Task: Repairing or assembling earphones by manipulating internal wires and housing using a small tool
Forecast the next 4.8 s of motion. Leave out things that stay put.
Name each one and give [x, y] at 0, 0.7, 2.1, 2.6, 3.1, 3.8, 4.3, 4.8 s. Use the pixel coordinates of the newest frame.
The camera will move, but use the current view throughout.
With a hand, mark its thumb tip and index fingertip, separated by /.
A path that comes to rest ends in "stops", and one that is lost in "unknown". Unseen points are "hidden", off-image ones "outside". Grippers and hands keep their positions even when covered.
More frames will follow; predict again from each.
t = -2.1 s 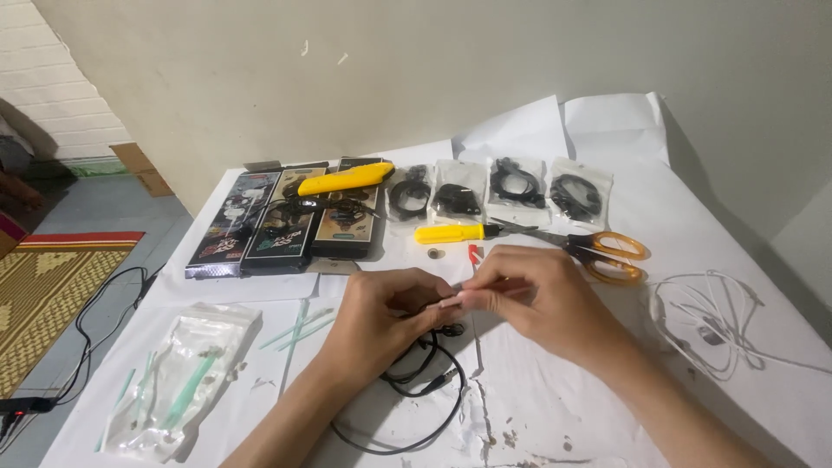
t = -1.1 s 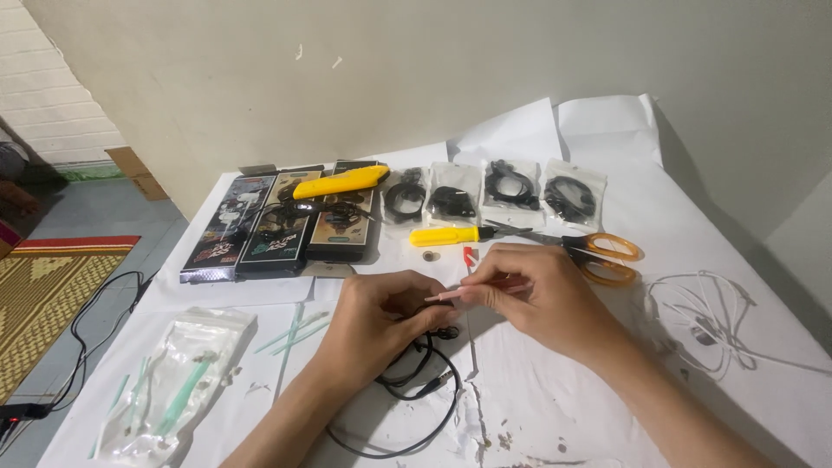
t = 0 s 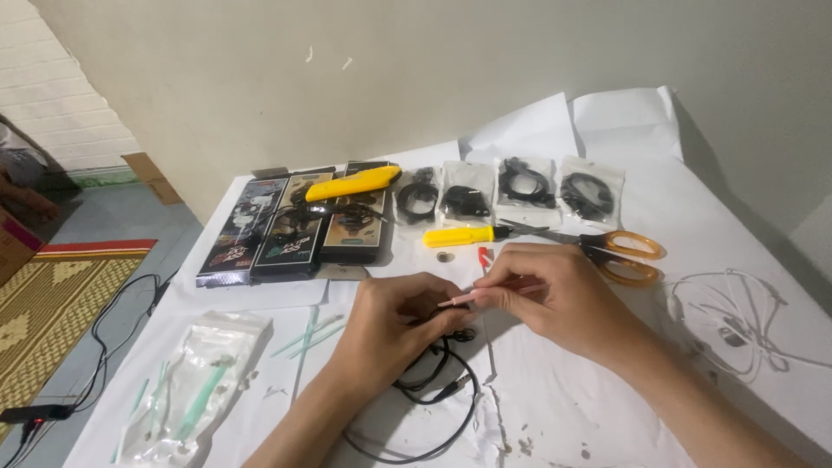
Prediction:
pink pen-shaped tool: [484, 294] [481, 300] [481, 303] [482, 296] [482, 297] [508, 269] [475, 288] [478, 295]
left hand: [470, 318]/[463, 305] [452, 313]/[460, 302] [464, 321]/[465, 299] [459, 319]/[460, 290] [464, 325]/[458, 296] [456, 288]/[461, 266] [455, 302]/[440, 266] [452, 293]/[454, 263]
right hand: [472, 300]/[476, 296] [467, 308]/[469, 305] [468, 311]/[476, 312] [480, 300]/[479, 307] [468, 304]/[479, 309] [493, 276]/[486, 280] [477, 299]/[470, 291] [475, 303]/[468, 295]

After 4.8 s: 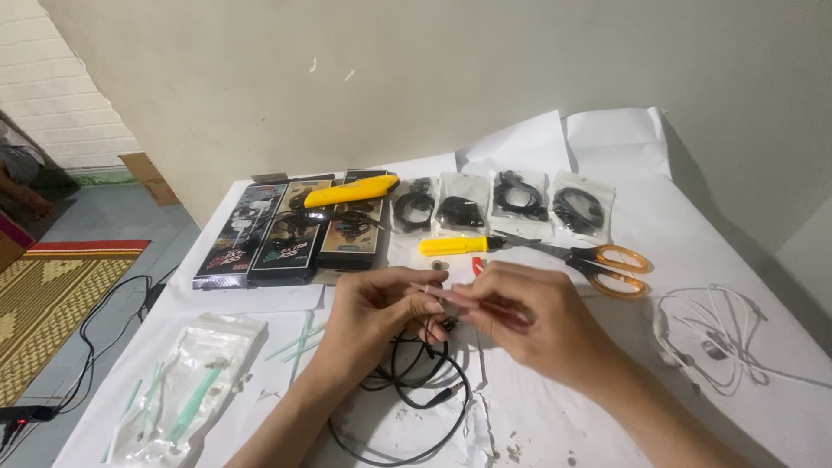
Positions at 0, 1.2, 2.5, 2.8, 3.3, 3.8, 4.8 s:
pink pen-shaped tool: [471, 304] [544, 263] hidden hidden [540, 258] stops
clear plastic tool: hidden [520, 270] [505, 266] [504, 261] [480, 292] [463, 302] [464, 300]
left hand: [445, 302]/[448, 272] [445, 299]/[453, 280] [456, 313]/[446, 298] [453, 310]/[450, 298] [455, 314]/[458, 297] [459, 326]/[459, 298] [460, 315]/[454, 293]
right hand: [468, 313]/[461, 305] [531, 274]/[533, 272] [498, 281]/[477, 246] [503, 275]/[486, 254] [485, 302]/[467, 285] [482, 307]/[458, 298] [481, 301]/[459, 292]

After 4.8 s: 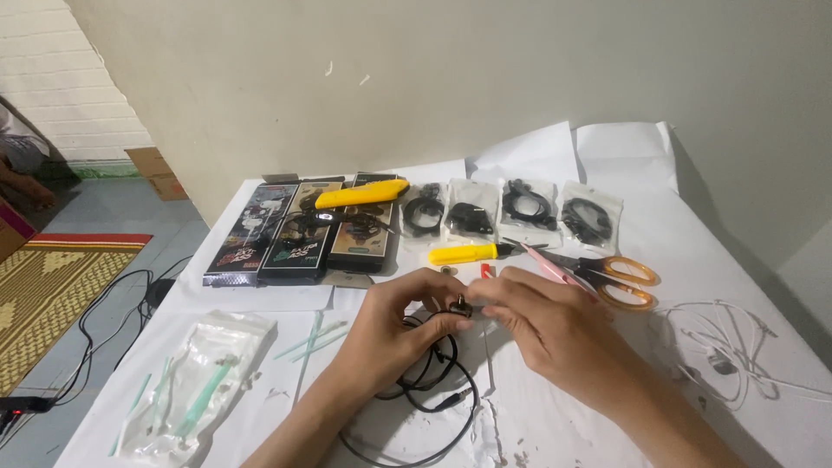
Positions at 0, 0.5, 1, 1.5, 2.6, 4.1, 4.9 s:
pink pen-shaped tool: [554, 269] [553, 269] [552, 270] [552, 270] [492, 307] [488, 321] [484, 316]
clear plastic tool: [477, 307] [515, 281] [545, 260] [538, 274] [538, 274] [538, 274] hidden
left hand: [471, 321]/[466, 299] [470, 323]/[471, 295] [470, 320]/[468, 298] [469, 323]/[469, 298] [462, 318]/[463, 290] [461, 318]/[467, 286] [468, 346]/[457, 316]
right hand: [493, 309]/[471, 298] [516, 285]/[499, 268] [541, 272]/[527, 232] [532, 286]/[529, 265] [486, 315]/[472, 304] [479, 324]/[479, 327] [488, 315]/[487, 310]

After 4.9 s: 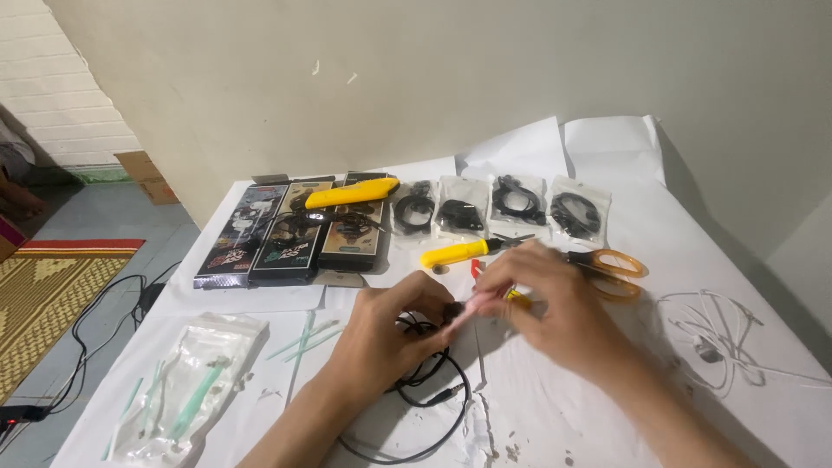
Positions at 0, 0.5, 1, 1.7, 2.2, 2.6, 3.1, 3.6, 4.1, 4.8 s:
pink pen-shaped tool: [473, 308] [472, 302] [473, 297] [476, 303] [481, 295] [487, 290] [471, 299] [475, 302] [481, 297] [501, 275]
left hand: [460, 338]/[448, 309] [450, 331]/[436, 312] [458, 326]/[446, 315] [460, 329]/[457, 313] [453, 317]/[446, 307] [453, 316]/[446, 304] [453, 314]/[453, 305] [458, 314]/[462, 302] [454, 319]/[457, 305] [453, 319]/[446, 289]
right hand: [480, 308]/[478, 303] [472, 307]/[472, 296] [479, 299]/[478, 293] [476, 305]/[472, 297] [475, 303]/[478, 294] [479, 295]/[478, 287] [471, 299]/[478, 300] [462, 310]/[473, 306] [465, 314]/[474, 300] [490, 290]/[498, 283]

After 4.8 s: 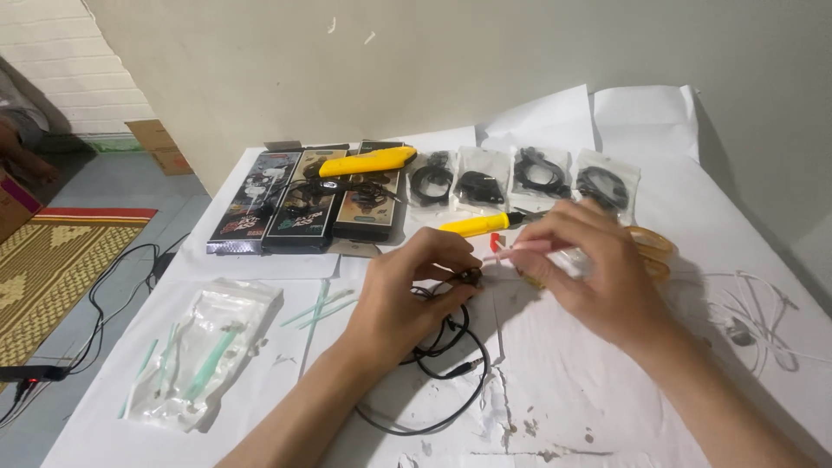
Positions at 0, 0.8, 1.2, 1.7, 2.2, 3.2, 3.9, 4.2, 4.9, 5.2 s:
pink pen-shaped tool: [525, 248] [491, 285] [488, 288] [489, 283] [492, 281] [493, 281] [492, 259] [490, 279] [533, 248] [519, 267]
left hand: [472, 291]/[467, 261] [487, 308]/[479, 278] [486, 308]/[476, 281] [484, 308]/[476, 284] [480, 305]/[473, 282] [478, 304]/[468, 287] [439, 241]/[450, 223] [452, 263]/[435, 247] [490, 319]/[471, 276] [485, 301]/[483, 267]
right hand: [513, 263]/[521, 257] [493, 292]/[499, 282] [493, 294]/[494, 279] [495, 288]/[493, 271] [498, 290]/[496, 270] [493, 285]/[494, 272] [487, 266]/[479, 255] [475, 292]/[470, 269] [529, 259]/[538, 268] [531, 284]/[527, 287]

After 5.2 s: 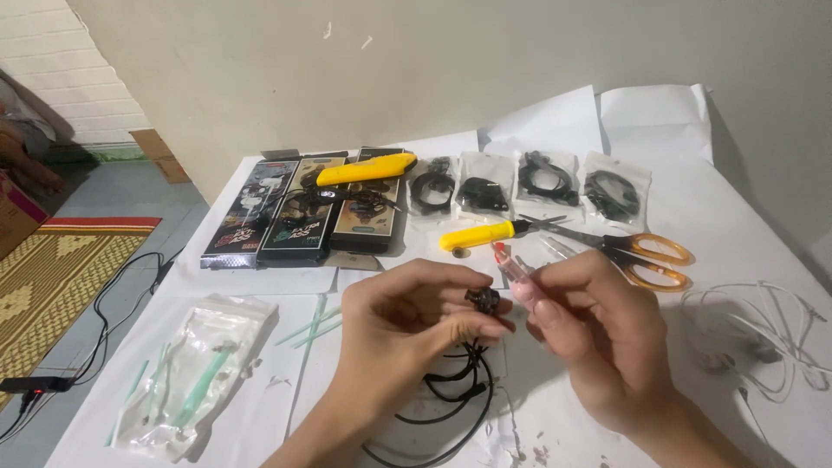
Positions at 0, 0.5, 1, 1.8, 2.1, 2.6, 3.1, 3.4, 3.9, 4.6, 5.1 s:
pink pen-shaped tool: [525, 283] [526, 327] [509, 312] [501, 298] stops
left hand: [490, 323]/[486, 284] [491, 333]/[473, 278] [482, 316]/[481, 275] [473, 299]/[477, 268] [480, 303]/[475, 268] [482, 308]/[477, 279] [481, 301]/[474, 275] [480, 301]/[478, 273] [480, 302]/[478, 277] [484, 303]/[480, 283] [485, 301]/[481, 287]
right hand: [539, 303]/[534, 305] [518, 338]/[518, 306] [514, 332]/[507, 318] [498, 321]/[499, 307] [500, 321]/[502, 307] stops

